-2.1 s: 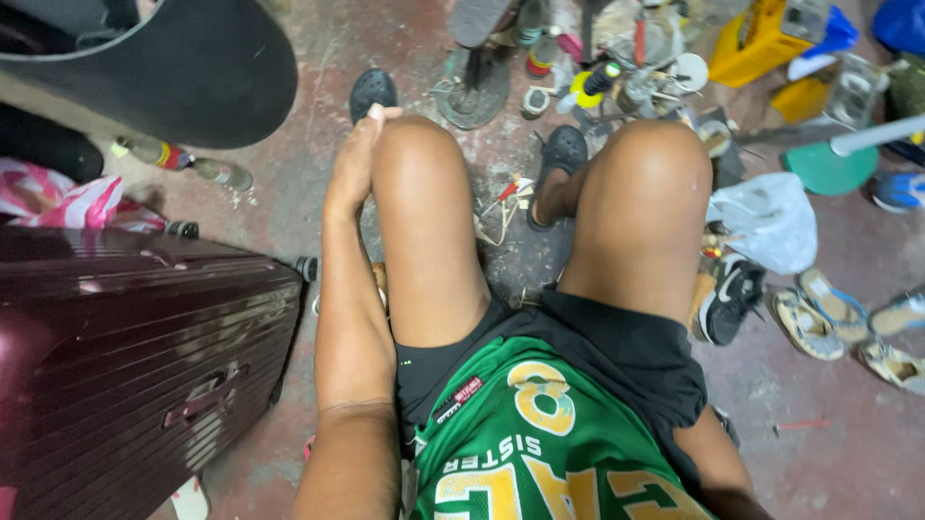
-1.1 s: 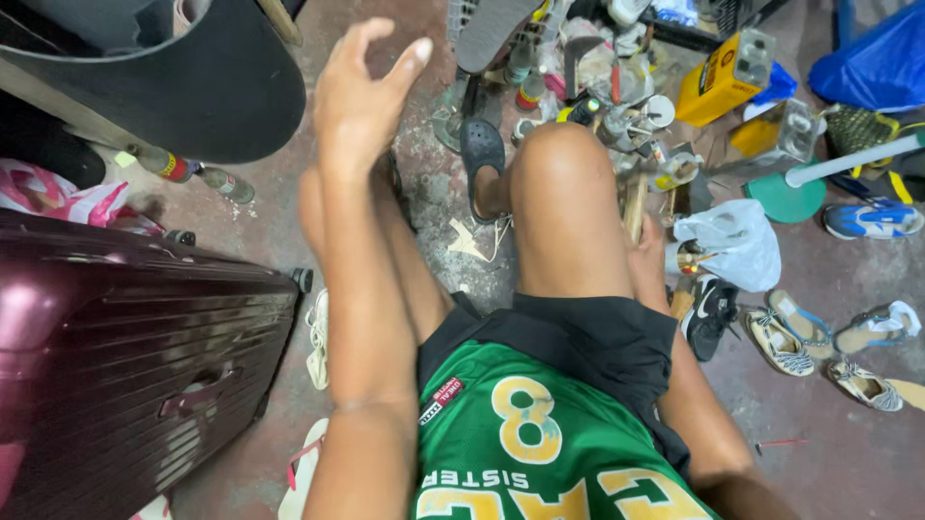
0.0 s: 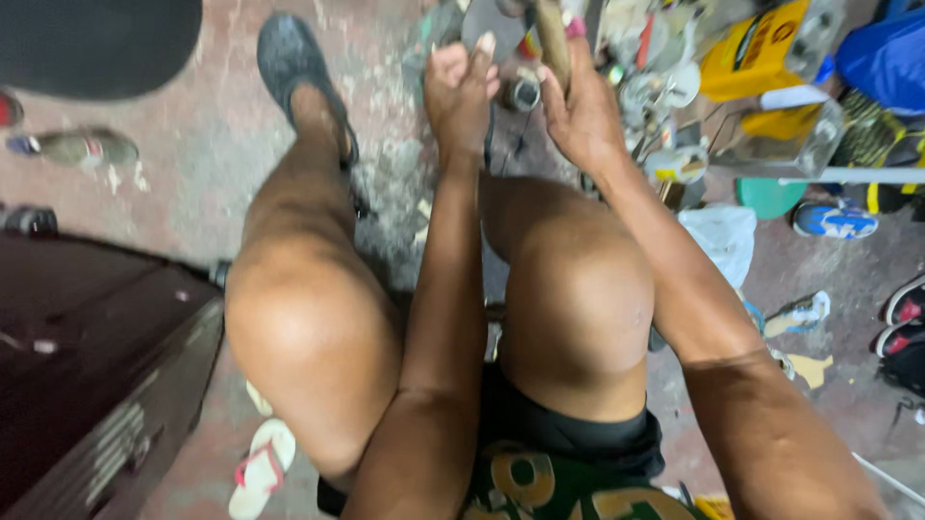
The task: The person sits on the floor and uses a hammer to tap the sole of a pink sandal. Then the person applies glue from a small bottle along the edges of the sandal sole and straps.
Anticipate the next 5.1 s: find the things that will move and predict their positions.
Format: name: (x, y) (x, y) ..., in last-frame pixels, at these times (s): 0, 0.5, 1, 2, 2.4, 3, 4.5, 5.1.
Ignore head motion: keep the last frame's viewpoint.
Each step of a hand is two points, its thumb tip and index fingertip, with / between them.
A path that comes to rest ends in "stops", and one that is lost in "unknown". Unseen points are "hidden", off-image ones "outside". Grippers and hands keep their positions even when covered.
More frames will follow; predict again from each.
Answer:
sandal with pink straps and grey sole: (494, 22) (487, 25) (483, 24) (484, 6) (471, 25) (473, 1) outside outside
hammer with wooden handle: (551, 36) (535, 26) (528, 19) (542, 19) (518, 46) (526, 29) outside (566, 11)
left hand: outside/(476, 9) outside/(477, 10) (524, 31)/outside (512, 19)/outside (505, 16)/outside (500, 10)/outside outside outside/(467, 9)
right hand: (555, 53)/(569, 16) (520, 40)/(541, 24) (515, 45)/(532, 29) (536, 58)/(550, 47) (520, 83)/(534, 66) (533, 77)/(549, 65) (541, 0)/outside (544, 44)/(558, 25)

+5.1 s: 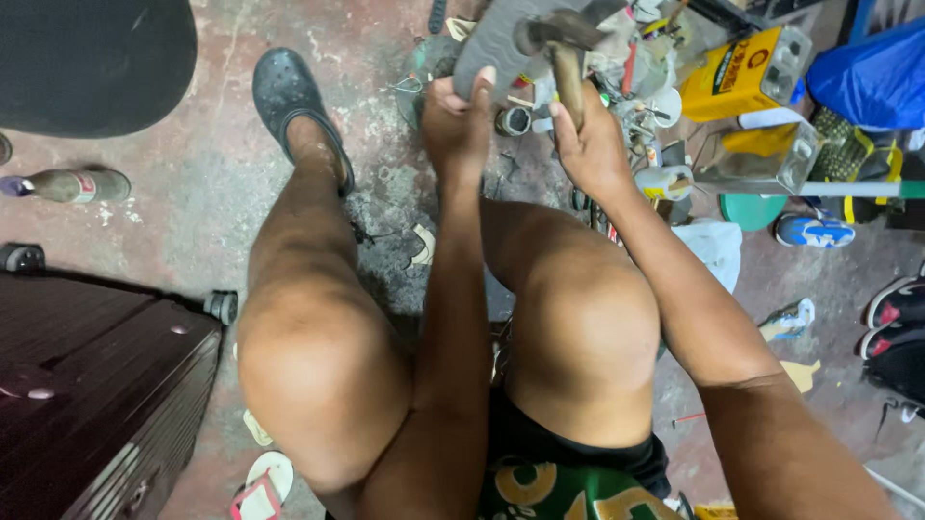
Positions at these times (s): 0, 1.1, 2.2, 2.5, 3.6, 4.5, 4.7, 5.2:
sandal with pink straps and grey sole: (506, 36) (518, 40) (508, 54) (521, 43) (530, 44) (528, 56) (527, 56) (542, 52)
hammer with wooden handle: (567, 69) (588, 53) (561, 45) (550, 57) (551, 96) (614, 51) (626, 35) (640, 83)
left hand: (494, 53)/(474, 68) (520, 51)/(450, 57) (520, 48)/(464, 50) (541, 56)/(471, 10) (536, 98)/(478, 18) (478, 98)/(452, 71) (476, 100)/(446, 76) (485, 94)/(462, 72)
right hand: (546, 98)/(559, 80) (584, 77)/(585, 67) (559, 81)/(561, 61) (541, 87)/(544, 53) (547, 126)/(555, 122) (616, 60)/(611, 57) (618, 36)/(615, 24) (619, 65)/(616, 61)

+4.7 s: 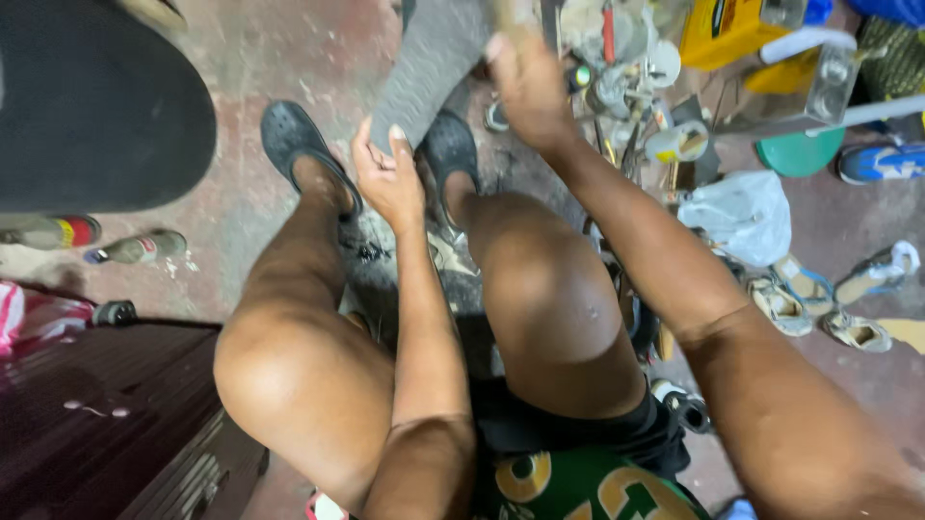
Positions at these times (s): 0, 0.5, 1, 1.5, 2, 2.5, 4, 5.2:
sandal with pink straps and grey sole: (431, 64) (439, 57) (437, 24) (494, 40) (580, 328) outside (552, 437) (517, 287)
hammer with wooden handle: (512, 20) (535, 63) (581, 192) hidden hidden hidden hidden hidden
left hand: (393, 116)/(361, 100) (393, 109)/(373, 94) (418, 16)/outside (449, 73)/(484, 71) (477, 302)/(499, 310) outside (530, 377)/(533, 348) (529, 247)/(512, 225)
right hand: (499, 24)/(502, 12) (505, 51)/(507, 47) (554, 214)/(557, 199) (633, 183)/(636, 158) (720, 455)/(730, 434) outside (639, 434)/(620, 429) (633, 222)/(604, 209)

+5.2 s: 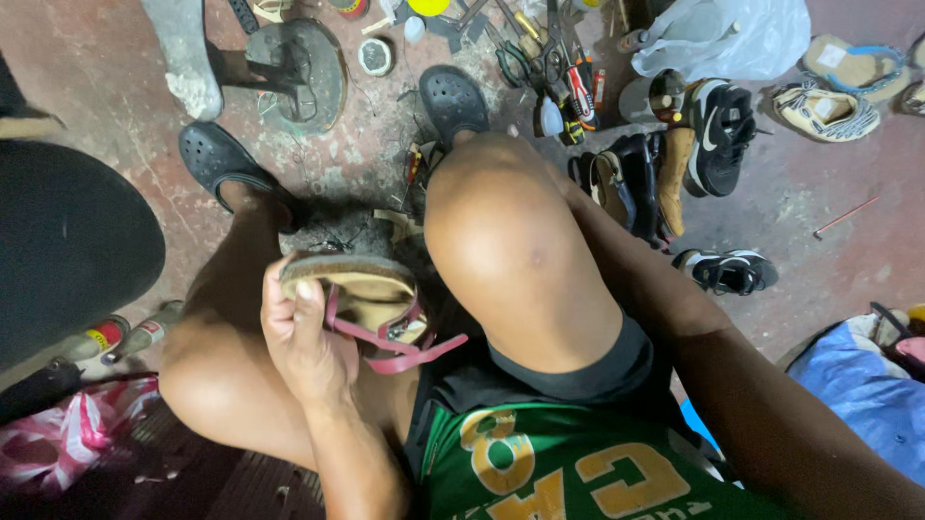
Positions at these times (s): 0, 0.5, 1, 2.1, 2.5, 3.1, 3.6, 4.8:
sandal with pink straps and grey sole: (361, 296) (351, 305) (331, 320) (409, 414) (379, 412) (379, 412) (387, 409) (373, 453)
small white plastic glue bottle: (415, 29) (415, 29) (412, 32) (407, 299) (296, 307) (299, 314) (346, 289) (438, 356)
small white pointed bottle cap: hidden hidden hidden (339, 328) (193, 379) (78, 438) (263, 421) (257, 443)
left hand: (303, 285)/(300, 257) (280, 287)/(287, 266) (260, 304)/(272, 290) (320, 462)/(335, 393) (190, 415)/(209, 347) (25, 467)/(80, 424) (318, 413)/(278, 422) (311, 444)/(271, 460)
right hand: (490, 154)/(467, 144) (430, 65)/(421, 27) (399, 29)/(417, 28) (386, 369)/(373, 324) (271, 391)/(265, 356) (278, 384)/(274, 350) (344, 344)/(314, 320) (418, 423)/(408, 386)

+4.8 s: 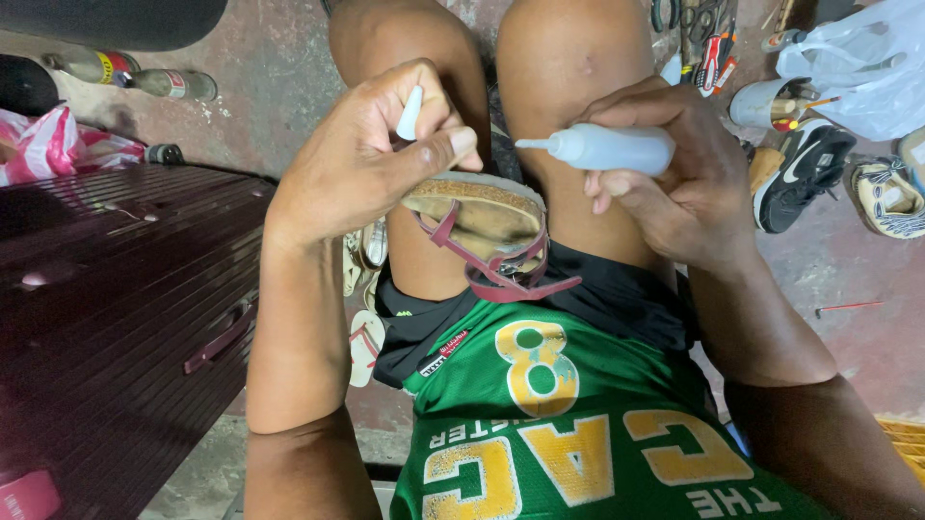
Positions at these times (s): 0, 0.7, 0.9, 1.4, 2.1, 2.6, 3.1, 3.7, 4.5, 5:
small white plastic glue bottle: (610, 149) (595, 161) (586, 169) (581, 172) (575, 183) (639, 148) (560, 163) (462, 137) (507, 157) (488, 155)
small white pointed bottle cap: (410, 113) (428, 101) (430, 103) (434, 106) (432, 99) (409, 102) (349, 141) (311, 153) (334, 171) (338, 164)
left hand: (456, 156)/(418, 139) (474, 144)/(426, 131) (478, 142)/(428, 130) (491, 143)/(432, 133) (486, 133)/(431, 123) (464, 127)/(415, 124) (422, 184)/(366, 156) (358, 168)/(336, 159) (410, 175)/(353, 178) (420, 186)/(356, 176)
right hand: (602, 175)/(615, 127) (581, 182)/(604, 128) (573, 186)/(591, 134) (564, 188)/(584, 140) (569, 192)/(584, 153) (621, 168)/(650, 120) (510, 222)/(546, 118) (431, 189)/(427, 86) (471, 200)/(476, 101) (450, 207)/(460, 101)

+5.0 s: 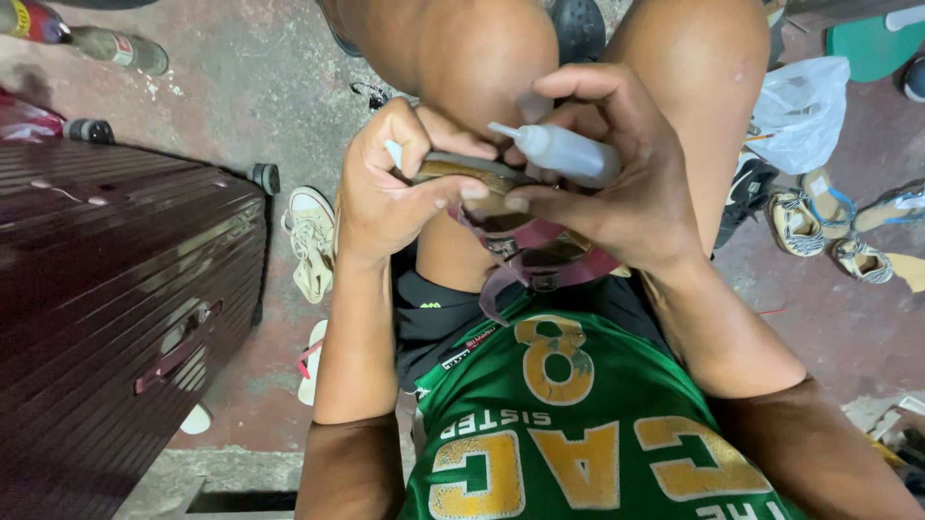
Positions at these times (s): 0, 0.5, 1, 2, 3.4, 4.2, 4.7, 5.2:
sandal with pink straps and grey sole: (517, 217) (543, 211) (543, 189) (526, 199) (519, 168) (519, 163) (496, 152) (483, 149)
small white plastic glue bottle: (567, 153) (670, 111) (713, 129) (681, 119) (712, 42) (681, 19) (678, 1) outside
small white pointed bottle cap: (395, 152) (367, 162) (359, 182) (351, 211) (344, 229) (364, 226) (326, 248) (288, 262)
left hand: (478, 180)/(412, 166) (442, 173)/(389, 171) (429, 172)/(385, 189) (440, 209)/(367, 210) (406, 204)/(349, 224) (427, 186)/(380, 228) (385, 232)/(336, 239) (360, 255)/(321, 250)
right hand: (515, 202)/(548, 98) (648, 121)/(675, 67) (711, 146)/(725, 97) (669, 123)/(688, 86) (697, 24)/(718, 15) outside outside outside

